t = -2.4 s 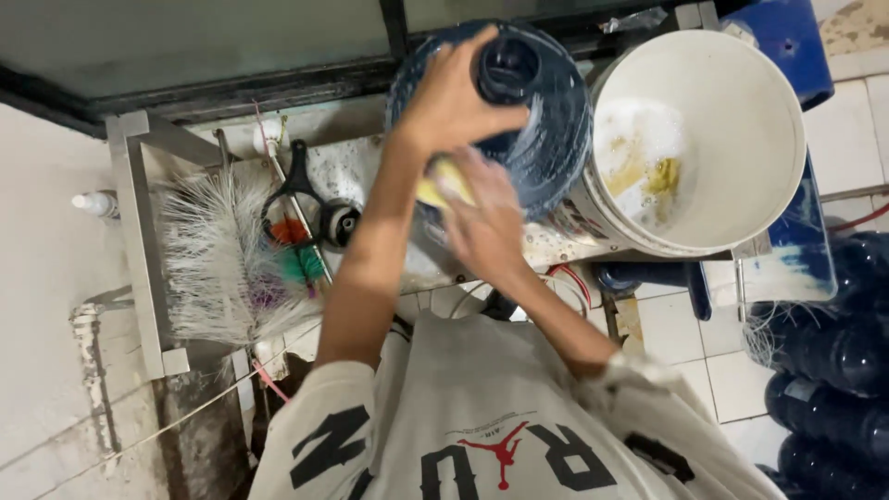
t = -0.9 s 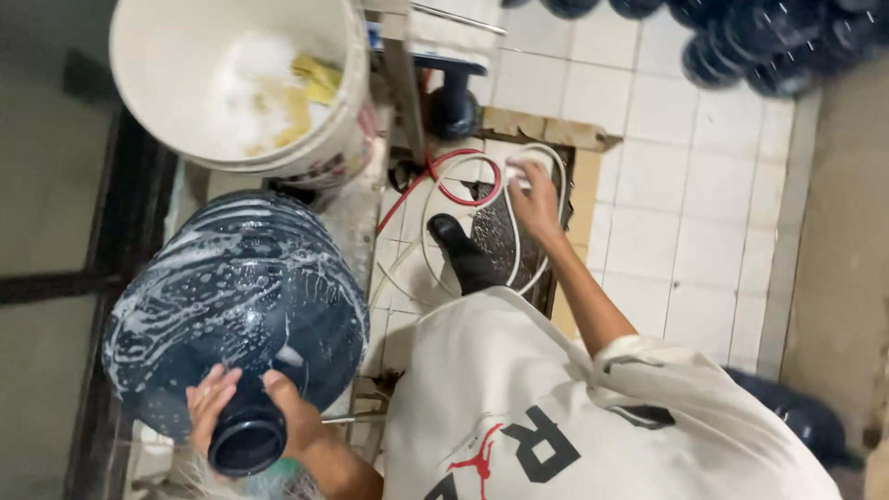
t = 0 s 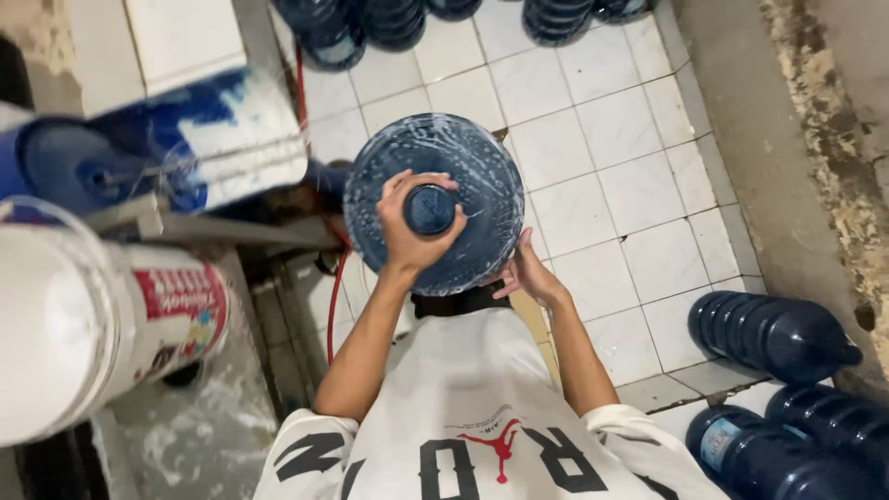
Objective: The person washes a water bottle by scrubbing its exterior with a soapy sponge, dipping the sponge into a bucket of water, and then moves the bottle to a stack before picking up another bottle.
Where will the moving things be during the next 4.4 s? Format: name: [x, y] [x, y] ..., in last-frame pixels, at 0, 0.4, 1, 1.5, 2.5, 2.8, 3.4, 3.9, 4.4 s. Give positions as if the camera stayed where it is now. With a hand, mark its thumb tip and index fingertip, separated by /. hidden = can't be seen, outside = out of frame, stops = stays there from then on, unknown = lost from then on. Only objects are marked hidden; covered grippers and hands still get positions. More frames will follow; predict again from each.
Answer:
blue water gallon bottle: [433, 204] [508, 143] [520, 5] outside [490, 3] stops
left hand: [457, 208]/[446, 190] [550, 132]/[552, 102] outside outside outside outside [726, 14]/[743, 8] [863, 157]/[877, 163] [872, 288]/[881, 297]
right hand: [527, 230]/[486, 239] [583, 175]/[539, 181] outside/[557, 18] outside [513, 17]/[535, 25] [543, 2]/[552, 13] [735, 187]/[738, 194] [806, 278]/[801, 285] [856, 333]/[843, 336]

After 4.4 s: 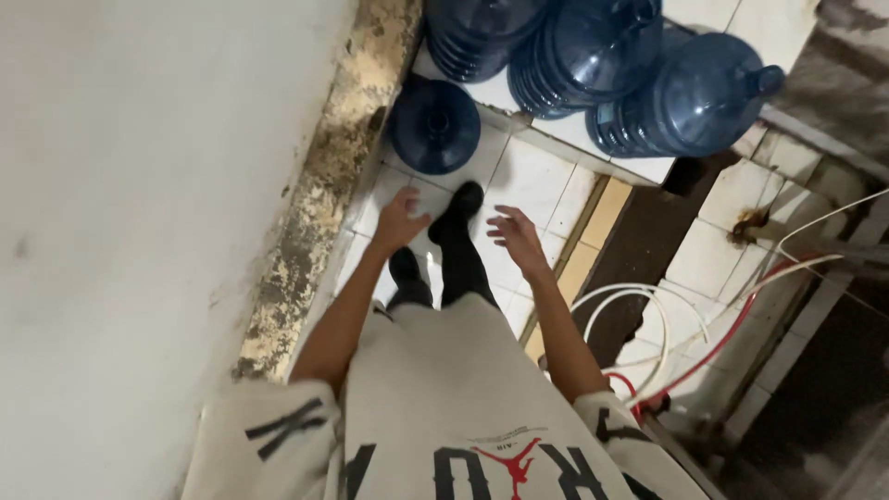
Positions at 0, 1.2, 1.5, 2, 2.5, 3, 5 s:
blue water gallon bottle: [433, 126] [493, 188] [574, 248] [659, 375] [778, 418] outside outside
left hand: [430, 218]/[415, 190] [554, 189]/[565, 156] [665, 368]/[709, 351] outside outside outside outside
right hand: [498, 219]/[495, 208] [548, 234]/[533, 234] [604, 348]/[583, 318] [676, 488]/[666, 462] outside/[776, 496] outside outside

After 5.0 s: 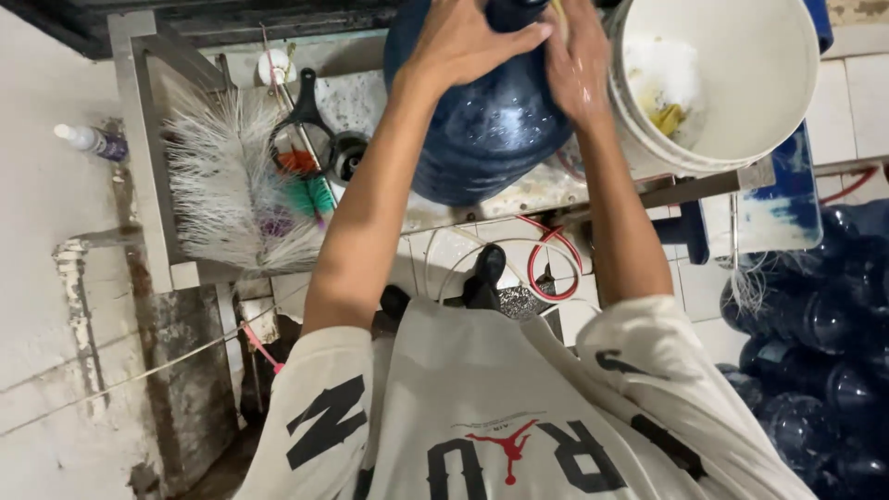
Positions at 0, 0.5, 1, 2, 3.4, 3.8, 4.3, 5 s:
blue water gallon bottle: [483, 100] [484, 105] [485, 109] [481, 102] [496, 98] [505, 95] [483, 111] [395, 161]
yellow and green sponge: [557, 19] [393, 46] hidden hidden [580, 18] [574, 66] [678, 23] [669, 22]
right hand: [550, 22]/outside [409, 97]/[416, 71] [562, 28]/[569, 8] [549, 3]/outside [589, 43]/[579, 36] [571, 94]/[556, 88] [681, 27]/[669, 38] [691, 0]/[680, 17]

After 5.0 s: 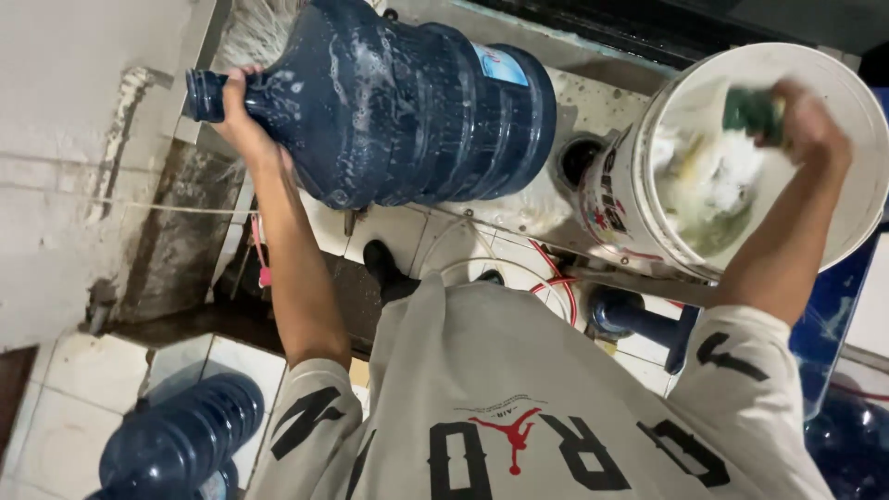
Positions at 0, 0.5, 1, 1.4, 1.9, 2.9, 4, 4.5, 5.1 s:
blue water gallon bottle: [403, 108] [387, 72] [381, 60] [394, 69] [389, 81] [388, 107] [390, 114] [400, 108] [404, 79]
yellow and green sponge: [751, 111] [428, 22] [405, 37] [492, 21] [515, 42] [546, 105] hidden hidden [534, 117]
left hand: [237, 74]/[237, 71] [263, 8]/[258, 1] [254, 4]/[255, 1] [250, 26]/[251, 23] [242, 46]/[236, 40] [214, 72]/[223, 65] [224, 44]/[236, 48] [235, 50]/[246, 55] outside
right hand: [781, 97]/[767, 113] [423, 60]/[438, 31] [397, 63]/[412, 36] [490, 48]/[500, 44] [512, 67]/[519, 59] [552, 112]/[537, 112] [516, 166]/[502, 161] [522, 132]/[503, 134] [527, 136]/[539, 119]

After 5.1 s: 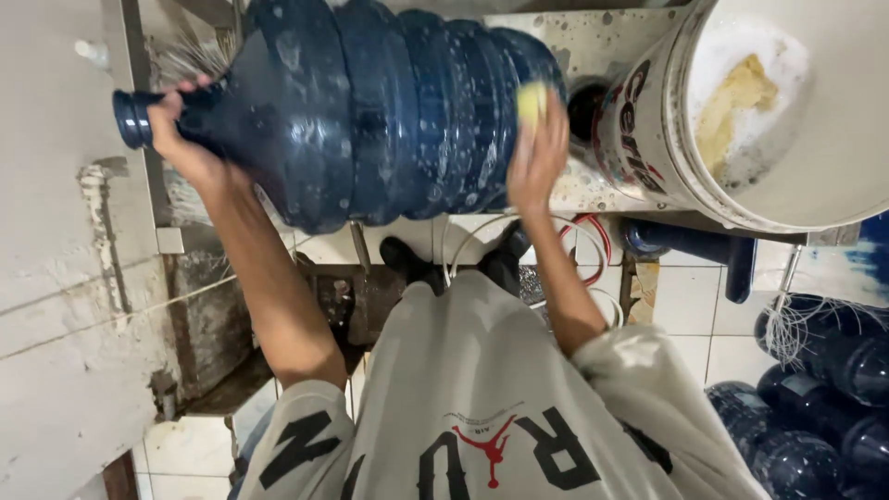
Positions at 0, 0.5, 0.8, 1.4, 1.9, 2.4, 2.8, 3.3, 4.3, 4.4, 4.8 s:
blue water gallon bottle: [375, 117] [377, 112] [384, 119] [402, 108] [399, 103] [396, 108] [399, 115] [392, 121] [384, 133] [381, 123] [395, 139]
yellow and green sponge: [531, 104] [460, 87] [396, 23] [296, 49] [402, 98] [466, 104] [513, 63] [500, 59] [532, 159] [534, 165] [559, 81]
left hand: [168, 96]/[170, 91] [178, 105]/[186, 102] [201, 103]/[210, 99] [213, 120]/[223, 121] [220, 124]/[232, 128] [220, 145]/[237, 144] [219, 154]/[237, 154] [226, 179]/[243, 166] [206, 177]/[229, 171] [196, 164]/[220, 152] [186, 125]/[188, 119]
right hand: [529, 130]/[536, 102] [460, 114]/[461, 80] [415, 64]/[410, 33] [324, 107]/[330, 62] [404, 139]/[399, 101] [462, 130]/[468, 96] [500, 106]/[508, 76] [498, 95]/[501, 67] [529, 138]/[509, 133] [543, 141]/[525, 140] [563, 93]/[562, 89]

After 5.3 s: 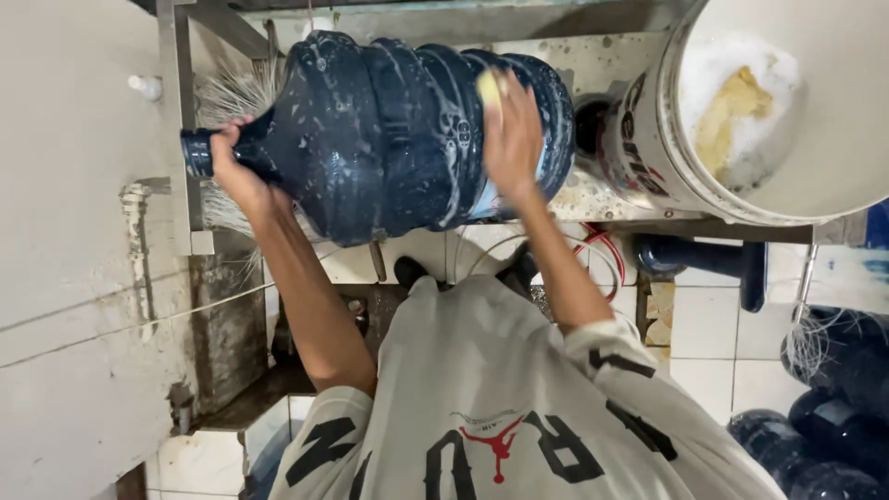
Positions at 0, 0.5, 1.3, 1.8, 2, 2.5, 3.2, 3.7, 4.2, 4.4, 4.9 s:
blue water gallon bottle: [403, 139] [403, 129] [395, 121] [389, 126] [387, 137] [389, 123] [398, 117] [403, 94] [391, 85] [396, 75] [380, 85]
yellow and green sponge: [490, 90] [396, 72] [334, 223] [400, 185] [456, 54] [559, 84] [508, 129] [481, 91] [433, 138] [435, 146] [489, 71]
left hand: [229, 127]/[228, 127] [234, 120]/[235, 117] [225, 123]/[234, 129] [216, 145]/[228, 142] [217, 161]/[227, 159] [212, 161]/[229, 161] [216, 91]/[218, 90] [237, 64]/[234, 59] [228, 67]/[227, 66] [226, 68]/[226, 69] [204, 104]/[217, 103]
right hand: [492, 111]/[496, 86] [400, 97]/[402, 62] [340, 215]/[320, 199] [398, 185]/[391, 153] [454, 79]/[467, 63] [555, 96]/[545, 92] [500, 151]/[518, 115] [475, 116]/[479, 87] [431, 146]/[445, 106] [431, 153]/[432, 124] [480, 84]/[495, 54]

